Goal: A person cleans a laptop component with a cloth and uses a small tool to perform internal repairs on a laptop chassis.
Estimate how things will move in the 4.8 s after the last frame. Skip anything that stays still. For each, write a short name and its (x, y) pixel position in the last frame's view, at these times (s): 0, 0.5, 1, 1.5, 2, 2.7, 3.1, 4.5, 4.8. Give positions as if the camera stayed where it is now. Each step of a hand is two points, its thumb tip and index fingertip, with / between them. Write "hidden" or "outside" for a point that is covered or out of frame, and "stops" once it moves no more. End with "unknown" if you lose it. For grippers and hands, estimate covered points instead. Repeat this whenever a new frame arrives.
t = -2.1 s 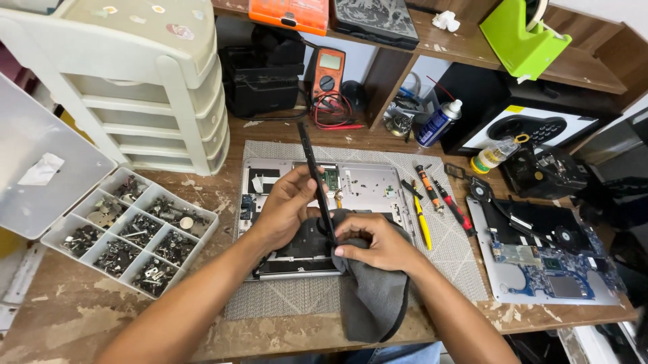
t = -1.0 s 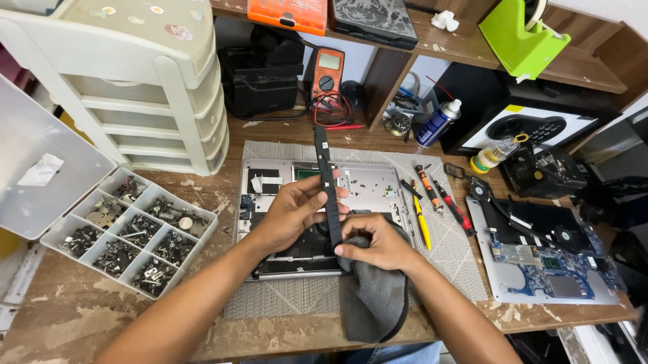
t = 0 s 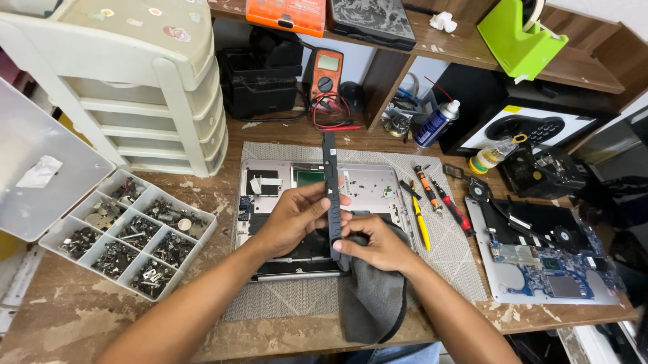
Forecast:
long black plastic laptop strip: (332, 194) (339, 184) (336, 186) (349, 221) stops
gray and yellow cleaning cloth: (373, 287) (374, 286) (373, 286) (374, 281) (378, 279) stops
left hand: (333, 200)/(344, 179) (334, 207)/(335, 193) (331, 210)/(330, 203) (330, 240)/(327, 239) (328, 246)/(329, 244) (327, 245)/(329, 244) (329, 241)/(330, 238) (329, 240)/(331, 237) (333, 237)/(337, 233)
right hand: (334, 245)/(341, 250) (340, 231)/(337, 242) (337, 234)/(335, 236) (375, 201)/(367, 195) (381, 210)/(378, 180) (383, 219)/(379, 184) (381, 212)/(378, 183) (385, 218)/(380, 190) (383, 213)/(377, 191)

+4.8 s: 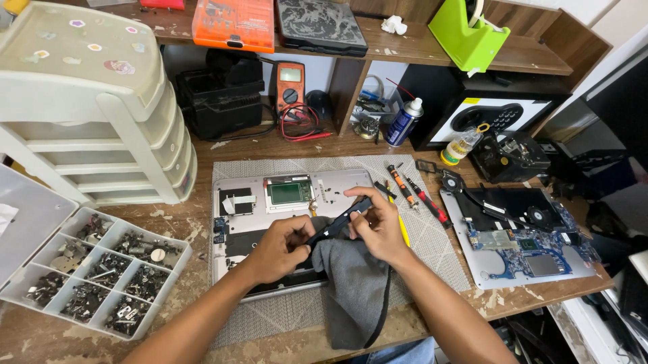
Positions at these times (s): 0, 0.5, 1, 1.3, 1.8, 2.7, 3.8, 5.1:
long black plastic laptop strip: (325, 233) (322, 233) (320, 233) (317, 227) (306, 229) (321, 250) (333, 272) (304, 240)
gray and yellow cleaning cloth: (355, 281) (354, 282) (354, 283) (352, 278) (352, 278) (364, 293) (348, 298) (343, 259)
left hand: (309, 247)/(314, 242) (316, 238)/(322, 243) (311, 238)/(319, 241) (310, 231)/(316, 235) (304, 225)/(310, 228) (322, 242)/(330, 248) (343, 267)/(343, 262) (307, 232)/(309, 208)
right hand: (355, 217)/(347, 196) (348, 225)/(337, 204) (341, 223)/(337, 193) (347, 219)/(351, 183) (389, 336)/(400, 329) (364, 265)/(362, 260) (354, 273)/(349, 269) (318, 212)/(319, 199)

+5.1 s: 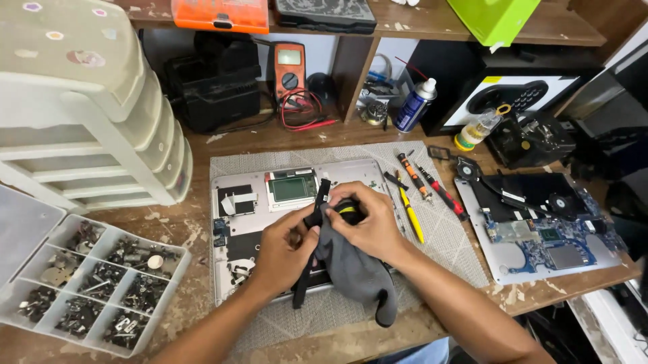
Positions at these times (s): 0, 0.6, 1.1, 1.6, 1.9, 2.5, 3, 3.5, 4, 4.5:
left hand: (314, 231)/(316, 205) (316, 248)/(321, 206) (313, 249)/(321, 210) (312, 249)/(320, 209) (312, 248)/(320, 211) (313, 249)/(322, 210) (310, 248)/(321, 211) (312, 248)/(322, 206) (321, 249)/(331, 212) (320, 252)/(327, 214)
right hand: (325, 211)/(327, 196) (324, 221)/(328, 201) (323, 226)/(329, 208) (323, 222)/(334, 207) (320, 226)/(330, 208) (332, 215)/(342, 198) (329, 216)/(341, 203) (329, 214)/(343, 189) (333, 222)/(328, 194) (330, 224)/(330, 189)

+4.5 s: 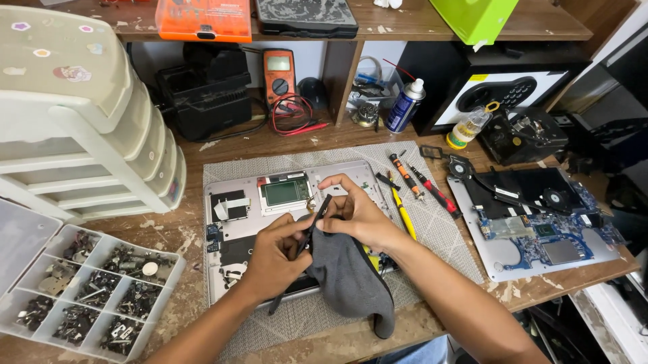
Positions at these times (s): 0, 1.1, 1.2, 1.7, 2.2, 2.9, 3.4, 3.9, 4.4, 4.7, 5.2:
gray and yellow cleaning cloth: (349, 273) (349, 279) (348, 279) (344, 260) (345, 260) (344, 263) (343, 264) (343, 264) (345, 268) stops
left hand: (311, 255)/(317, 217) (307, 245)/(315, 219) (305, 242)/(312, 213) (305, 246)/(311, 203) (306, 252)/(318, 208) (304, 254)/(317, 213) (302, 253)/(316, 213) (301, 253)/(318, 212) (307, 253)/(318, 206) (309, 254)/(320, 204) (312, 253)/(322, 207)
right hand: (318, 227)/(318, 192) (320, 241)/(310, 198) (321, 243)/(313, 197) (327, 203)/(348, 169) (332, 200)/(349, 173) (331, 205)/(345, 180) (331, 204)/(345, 182) (330, 204)/(345, 182) (330, 210)/(342, 186) (333, 207)/(347, 189) (319, 220)/(325, 201)

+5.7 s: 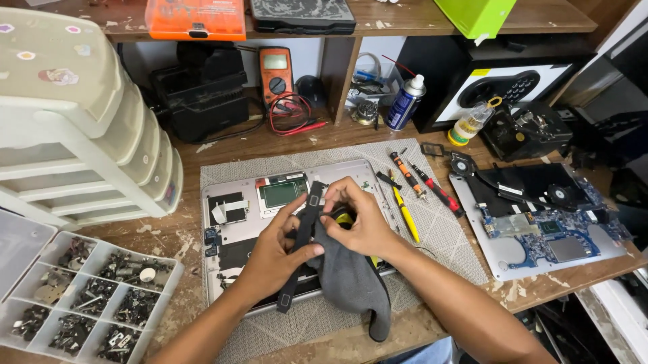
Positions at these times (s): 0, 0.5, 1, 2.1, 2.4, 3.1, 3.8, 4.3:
long black plastic laptop strip: (302, 243) (295, 240) (292, 245) (289, 250) (291, 250) (296, 246) (300, 239) (304, 240)
gray and yellow cleaning cloth: (351, 273) (345, 272) (340, 271) (338, 271) (341, 271) (345, 261) (353, 259) (355, 258)
left hand: (323, 248)/(306, 195) (302, 230)/(305, 209) (305, 232)/(308, 222) (309, 248)/(313, 218) stops
right hand: (324, 218)/(325, 201) (321, 216)/(323, 210) (317, 211)/(315, 209) (311, 224)/(306, 217) (313, 223)/(307, 219) (327, 199)/(321, 195) (339, 190)/(335, 191) (340, 191)/(342, 183)

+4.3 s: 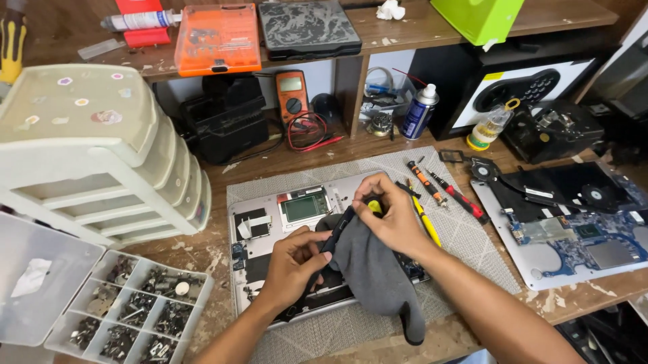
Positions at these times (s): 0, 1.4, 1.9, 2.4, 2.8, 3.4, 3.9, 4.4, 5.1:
long black plastic laptop strip: (324, 253) (317, 256) (317, 261) (319, 261) (314, 259) (315, 257) (315, 258) (307, 261) (310, 263)
gray and yellow cleaning cloth: (375, 270) (371, 278) (373, 276) (375, 275) (373, 275) (376, 285) stops
left hand: (331, 257)/(333, 236) (329, 251)/(333, 233) (331, 254)/(334, 234) (332, 255)/(335, 236) (327, 252)/(329, 233) (326, 251)/(328, 232) (325, 246)/(328, 232) (318, 237)/(317, 212) (323, 241)/(325, 220)
right hand: (356, 204)/(358, 196) (339, 227)/(355, 230) (345, 220)/(358, 232) (345, 216)/(359, 231) (345, 217)/(359, 229) (332, 240)/(347, 246) (336, 236)/(348, 237) (341, 233)/(341, 229) (341, 223)/(339, 218)

